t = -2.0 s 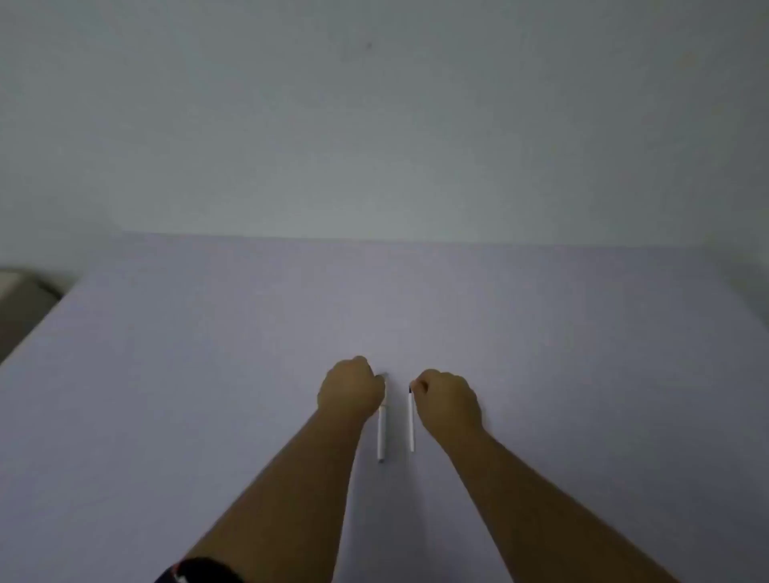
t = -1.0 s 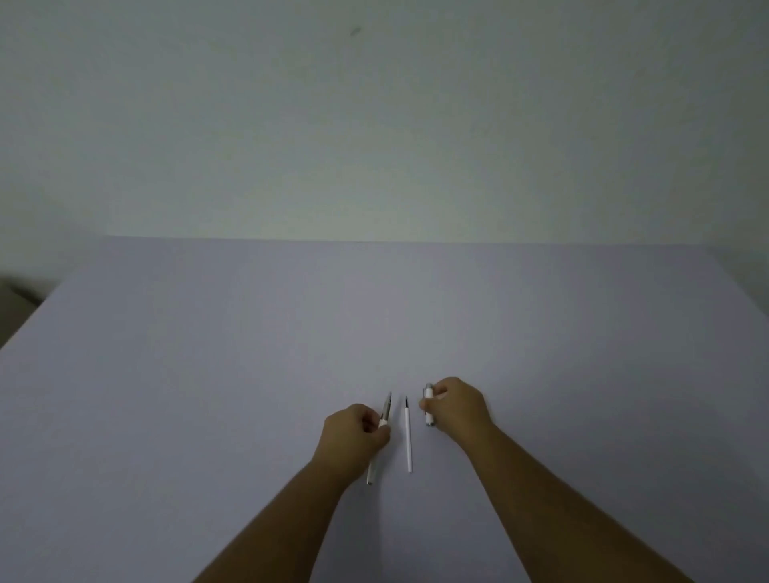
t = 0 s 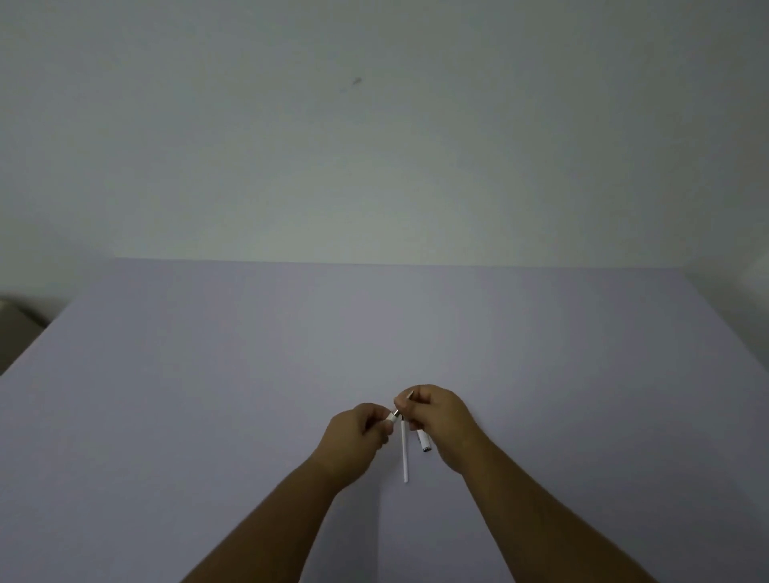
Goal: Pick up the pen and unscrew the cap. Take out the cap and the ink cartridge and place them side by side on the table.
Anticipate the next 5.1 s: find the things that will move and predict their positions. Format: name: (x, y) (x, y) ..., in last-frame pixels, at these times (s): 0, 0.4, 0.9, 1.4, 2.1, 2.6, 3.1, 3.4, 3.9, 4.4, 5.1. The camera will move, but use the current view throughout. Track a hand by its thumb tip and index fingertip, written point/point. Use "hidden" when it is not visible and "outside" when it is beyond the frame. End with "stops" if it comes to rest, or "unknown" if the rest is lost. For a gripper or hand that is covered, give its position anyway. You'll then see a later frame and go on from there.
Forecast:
white pen barrel: (388, 420) (386, 422) (387, 429) (385, 432) (386, 431) (385, 426) (371, 420) (364, 415) (373, 420) (380, 419) (385, 417)
silver pen tip section: (406, 402) (409, 411) (403, 427) (402, 430) (413, 422) (410, 416) (411, 392) (439, 392) (435, 429) stops
clear ink cartridge with dark ink: hidden hidden hidden hidden hidden hidden (394, 424) (382, 407) (391, 403) (399, 407) (447, 427)
left hand: (386, 418)/(392, 422) (383, 412)/(386, 418) (385, 419)/(388, 425) (384, 423)/(386, 428) (386, 421)/(388, 426) (383, 418)/(384, 426) (388, 408)/(390, 413) (378, 403)/(382, 415) (386, 411)/(391, 421) (395, 409)/(400, 418) (385, 415)/(390, 416)
right hand: (398, 402)/(394, 406) (396, 414)/(397, 412) (400, 422)/(404, 425) (395, 417)/(402, 429) (400, 427)/(400, 419) (398, 413)/(401, 421) (401, 391)/(404, 383) (438, 395)/(432, 385) (439, 424)/(438, 428) (425, 399)/(420, 404) (444, 413)/(449, 431)

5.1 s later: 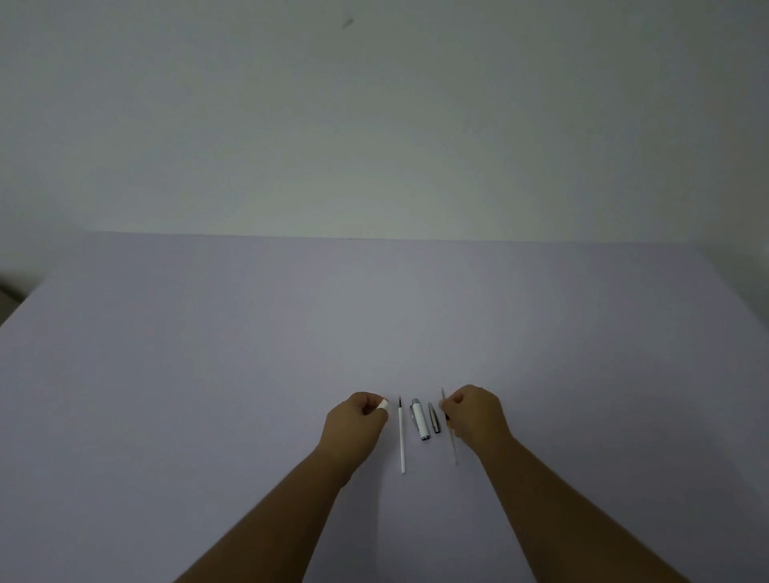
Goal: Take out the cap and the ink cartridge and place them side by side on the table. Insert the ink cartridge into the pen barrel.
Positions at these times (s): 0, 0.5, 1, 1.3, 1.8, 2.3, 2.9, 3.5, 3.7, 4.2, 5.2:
white pen barrel: (381, 406) (374, 407) (351, 423) (350, 434) (370, 431) (372, 425) (362, 421) (366, 418) (368, 422) (377, 431) (385, 423)
white ink cartridge: (401, 435) (401, 435) (392, 419) (389, 408) (394, 414) (390, 415) (381, 413) (385, 411) (390, 415) (388, 424) hidden
silver pen tip section: (434, 418) (434, 418) (434, 418) hidden hidden hidden (430, 410) (419, 380) (410, 395) (411, 410) (414, 412)
clear ink cartridge with dark ink: (449, 426) (447, 425) (437, 411) (437, 411) (437, 411) (437, 411) (437, 411) hidden hidden hidden hidden
left hand: (381, 403)/(387, 405) (375, 405)/(378, 407) (355, 422)/(354, 418) (353, 433)/(352, 428) (374, 432)/(377, 433) (392, 416)/(392, 416) (379, 415)/(381, 418) (382, 412)/(387, 415) (386, 413)/(390, 419) (389, 434)/(384, 434) (396, 424)/(393, 428)
right hand: (444, 399)/(450, 420) (442, 394)/(450, 410) (397, 426)/(398, 420) (388, 407)/(387, 418) (395, 412)/(392, 422) (401, 394)/(399, 404) (434, 401)/(444, 409) (426, 374)/(421, 372) (418, 389)/(413, 387) (412, 406)/(407, 401) (406, 403)/(405, 405)

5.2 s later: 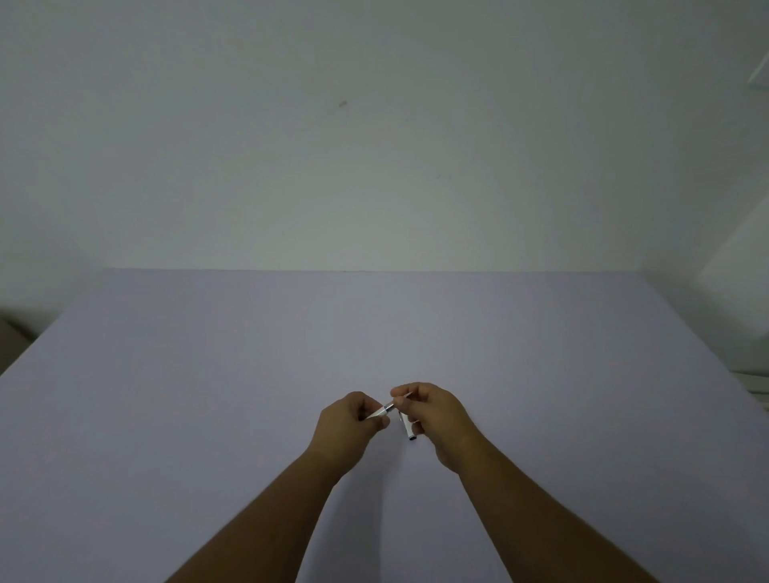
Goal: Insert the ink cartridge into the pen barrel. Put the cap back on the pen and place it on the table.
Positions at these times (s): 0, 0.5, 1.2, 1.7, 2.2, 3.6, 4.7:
white pen barrel: (376, 414) (379, 408) (384, 406) (385, 404) (388, 403) (363, 423) (383, 425)
white pen cap with clip: (407, 424) (407, 424) (407, 424) (407, 424) (407, 424) (403, 413) (402, 382)
silver pen tip section: (400, 400) (400, 395) (401, 397) (406, 390) (408, 391) (375, 386) hidden
left hand: (385, 415)/(383, 417) (388, 408)/(385, 411) (395, 405)/(391, 407) (399, 404)/(391, 406) (398, 405)/(392, 408) (362, 405)/(381, 408) (384, 408)/(397, 418)
right hand: (393, 396)/(393, 398) (390, 392)/(389, 392) (392, 382)/(400, 401) (394, 383)/(394, 392) (399, 386)/(396, 390) (405, 409)/(410, 409) (393, 381)/(395, 387)

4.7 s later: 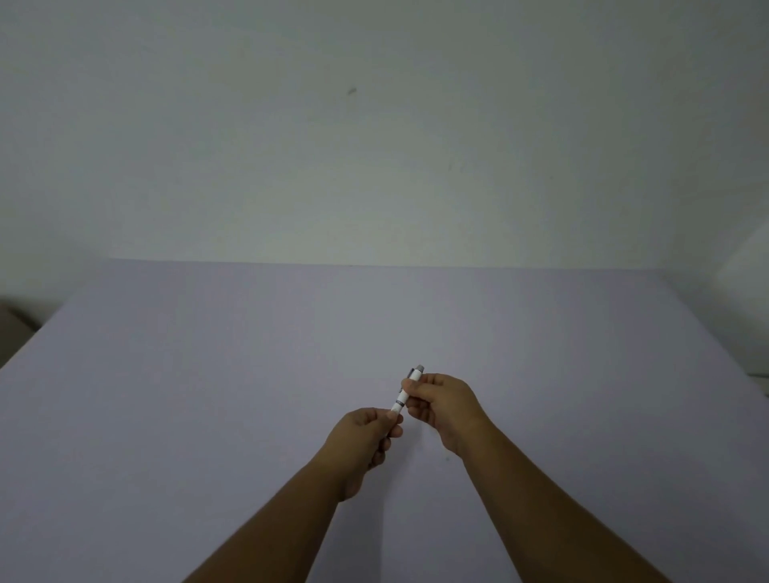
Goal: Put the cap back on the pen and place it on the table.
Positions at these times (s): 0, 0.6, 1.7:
white pen barrel: (389, 427) (389, 423) (404, 444)
white pen cap with clip: (410, 383) (405, 382) (404, 400)
left hand: (391, 410)/(404, 420) (392, 408)/(403, 414) (405, 425)/(399, 424)
right hand: (401, 382)/(403, 388) (405, 371)/(404, 381) (424, 418)/(425, 413)

